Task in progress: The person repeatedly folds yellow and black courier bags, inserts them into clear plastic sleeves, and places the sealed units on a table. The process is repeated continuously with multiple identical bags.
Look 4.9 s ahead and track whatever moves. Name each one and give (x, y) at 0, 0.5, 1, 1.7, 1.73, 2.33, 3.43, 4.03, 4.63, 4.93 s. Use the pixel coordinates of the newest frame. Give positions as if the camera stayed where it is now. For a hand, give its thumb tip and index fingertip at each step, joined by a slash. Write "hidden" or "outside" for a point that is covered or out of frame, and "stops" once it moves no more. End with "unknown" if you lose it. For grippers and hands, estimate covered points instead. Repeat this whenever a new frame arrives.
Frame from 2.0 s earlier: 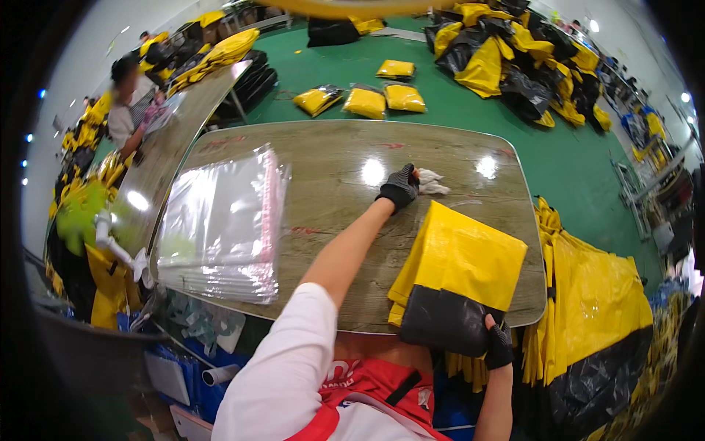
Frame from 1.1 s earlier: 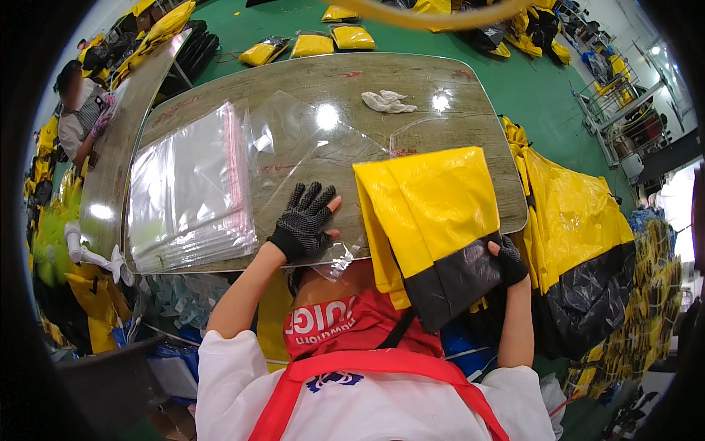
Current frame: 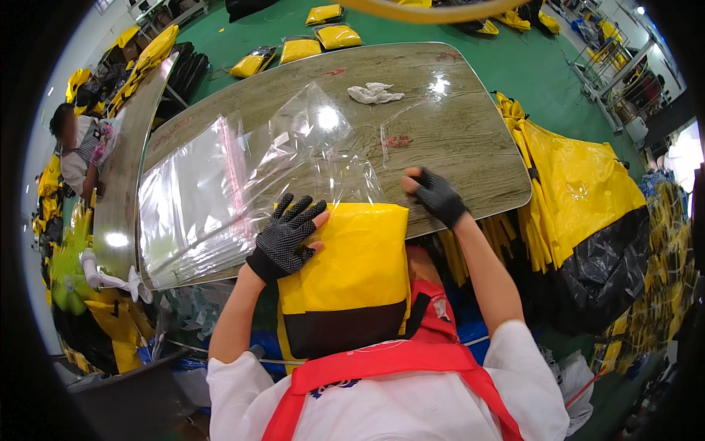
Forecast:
yellow and black courier bag: (346, 276) (345, 276) (340, 274) (355, 279) (357, 278) (356, 276) (354, 288) (352, 285) (365, 284) (361, 280)
clear plastic sleeve: (314, 160) (325, 155) (328, 156) (337, 165) (340, 164) (339, 172) (352, 195) (349, 243) (361, 256) (359, 269)
left hand: (317, 245)/(323, 214) (314, 246)/(315, 218) (282, 237)/(276, 217) (299, 278)/(305, 267) (293, 280)/(300, 268) (327, 329)/(324, 297) (300, 270)/(311, 261) (302, 280)/(307, 267) (319, 278)/(322, 262) (332, 350)/(330, 312)
right hand: (398, 189)/(400, 187) (387, 214)/(387, 211) (402, 223)/(401, 222) (411, 268)/(409, 255) (413, 274)/(410, 256) (403, 289)/(407, 265) (417, 319)/(405, 274) (401, 294)/(397, 267) (412, 243)/(406, 235) (408, 330)/(405, 293)

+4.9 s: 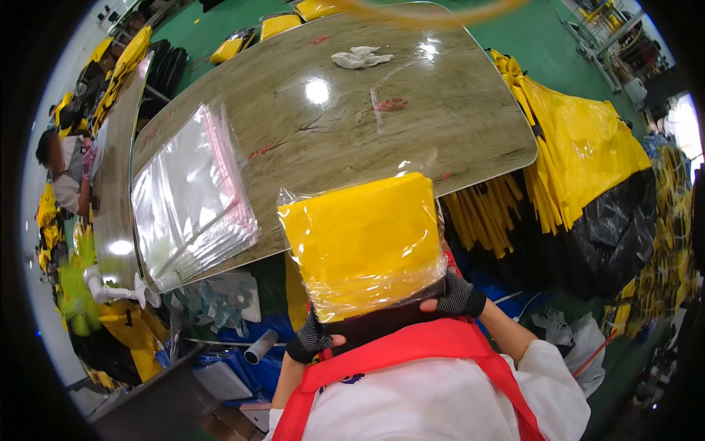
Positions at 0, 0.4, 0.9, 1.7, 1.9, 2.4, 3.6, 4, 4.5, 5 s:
yellow and black courier bag: (367, 254) (340, 172) (351, 133) (396, 35) (375, 23) (386, 109) (365, 234) (352, 232) (344, 227) (340, 227)
clear plastic sleeve: (363, 243) (293, 157) (320, 126) (380, 20) (367, 15) (375, 125) (351, 213) (344, 211) (334, 207) (340, 209)
left hand: (343, 332)/(338, 291) (362, 258)/(355, 247) (453, 214)/(458, 173) (383, 174)/(364, 126) (406, 185)/(398, 170) (311, 169)/(248, 130) (269, 138)/(282, 143) (250, 143)/(272, 138) (264, 144)/(275, 140) (256, 149)/(271, 149)
right hand: (420, 304)/(414, 264) (403, 225)/(427, 166) (404, 199)/(411, 156) (474, 135)/(452, 115) (454, 116)/(427, 95) (465, 115)/(512, 47) (361, 116)/(362, 96) (282, 131)/(284, 130) (267, 138)/(267, 128) (269, 120)/(274, 115)

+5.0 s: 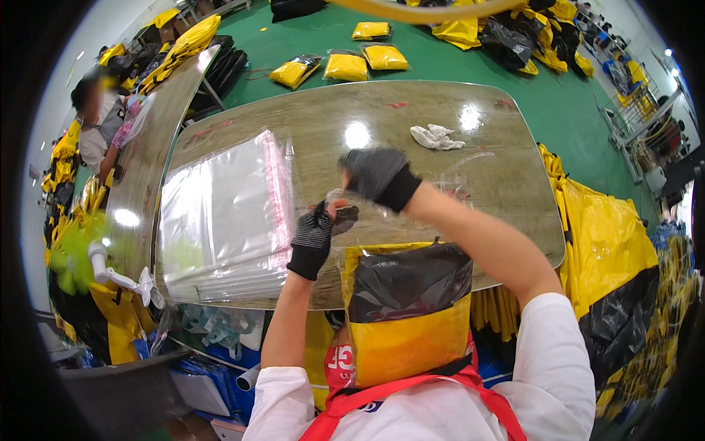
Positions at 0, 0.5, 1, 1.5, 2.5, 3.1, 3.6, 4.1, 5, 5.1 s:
yellow and black courier bag: (409, 312) (405, 311) (404, 310) (401, 308) (383, 309) (364, 74) stops
clear plastic sleeve: (408, 293) (406, 293) (403, 292) (399, 292) (383, 301) (364, 74) stops
yellow and black courier bag: (606, 259) (606, 259) (606, 259) (606, 259) (599, 265) (573, 266) (465, 245) (412, 233) (427, 211) (428, 193)
left hand: (332, 205)/(342, 207) (338, 204)/(348, 203) (340, 210)/(348, 211) (319, 214)/(331, 200) (338, 301)/(342, 286) (469, 133)/(484, 167) (283, 146)/(286, 136) (252, 200)/(250, 191) (430, 272)/(439, 226) (425, 252)/(431, 210)
right hand: (347, 178)/(353, 173) (354, 199)/(356, 193) (355, 182)/(357, 179) (455, 177)/(449, 184) (548, 222)/(552, 216) (477, 364)/(478, 340) (480, 234)/(485, 202) (532, 212)/(546, 206) (498, 79)/(506, 73) (503, 51)/(506, 39)

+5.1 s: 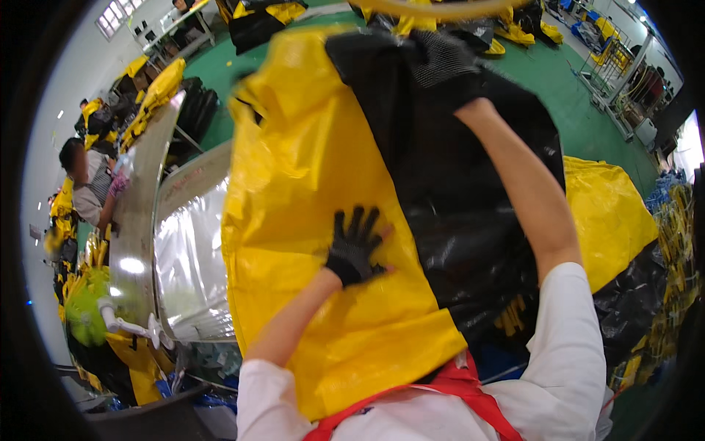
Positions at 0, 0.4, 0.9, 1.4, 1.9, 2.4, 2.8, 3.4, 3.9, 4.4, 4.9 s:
yellow and black courier bag: (380, 209) (386, 287) (385, 290) (413, 276) (427, 281) (423, 306) (414, 291) (385, 280) (388, 280) (420, 259) (423, 259)
left hand: (390, 267)/(387, 225) (345, 307)/(338, 272) (433, 288)/(436, 257) (233, 247)/(225, 217) (303, 325)/(287, 291) (295, 323)/(283, 291) (443, 306)/(468, 277) (261, 320)/(253, 299) (242, 306)/(224, 301) (271, 263)/(254, 247) (464, 249)/(458, 208)
right hand: (411, 47)/(413, 31) (480, 311)/(484, 286) (430, 349)/(417, 329) (425, 363)/(424, 340) (479, 243)/(490, 209) (459, 335)/(451, 319) (480, 334)/(475, 316) (459, 220)/(468, 222) (454, 224)/(468, 215) (446, 227)/(448, 206) (523, 227)/(529, 205)

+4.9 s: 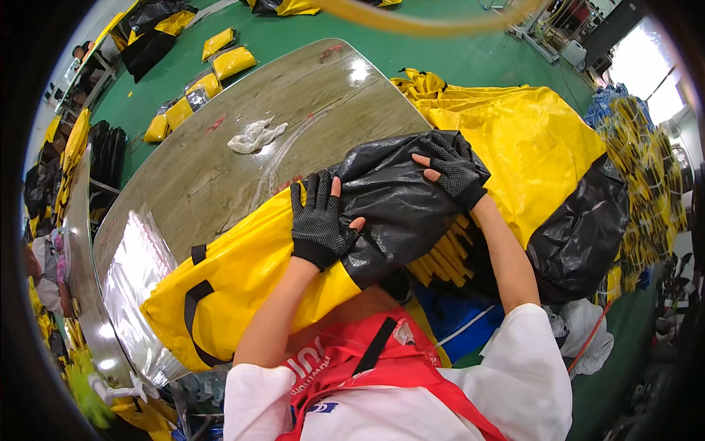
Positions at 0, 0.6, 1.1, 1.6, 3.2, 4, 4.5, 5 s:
yellow and black courier bag: (314, 243) (264, 273) (257, 282) (290, 263) (340, 204) (346, 206) (346, 271) (342, 279)
clear plastic sleeve: hidden hidden hidden hidden (142, 301) (142, 313) (197, 278) (198, 283)
left hand: (358, 219)/(336, 177) (329, 240)/(333, 202) (193, 353)/(185, 344) (274, 282)/(255, 256) (285, 227)/(278, 222) (165, 283)/(158, 268) (239, 287)/(236, 267) (232, 286)/(231, 265)
right hand: (426, 174)/(427, 148) (326, 276)/(309, 245) (264, 313)/(247, 265) (269, 298)/(254, 277) (386, 223)/(380, 205) (407, 219)/(399, 204) (402, 257)/(389, 238) (400, 264)/(386, 242)

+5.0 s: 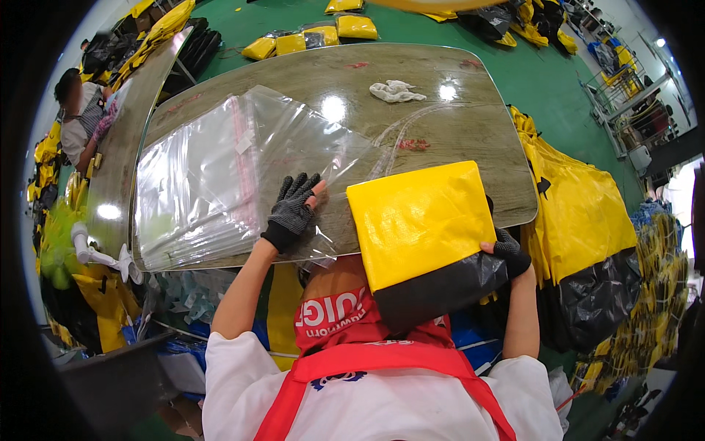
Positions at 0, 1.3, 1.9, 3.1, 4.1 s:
yellow and black courier bag: (425, 240) (343, 276) (334, 277) (363, 291) (369, 288)
clear plastic sleeve: (314, 171) (351, 157) (337, 161) (375, 183) (374, 199)
left hand: (316, 200)/(322, 183) (281, 233)/(266, 211) (279, 259)/(279, 241) (315, 314)/(318, 301) (333, 322)/(329, 310)
right hand: (484, 245)/(472, 226) (404, 226)/(413, 231) (401, 240)/(399, 235) (413, 319)/(417, 290) (422, 312)/(419, 301)

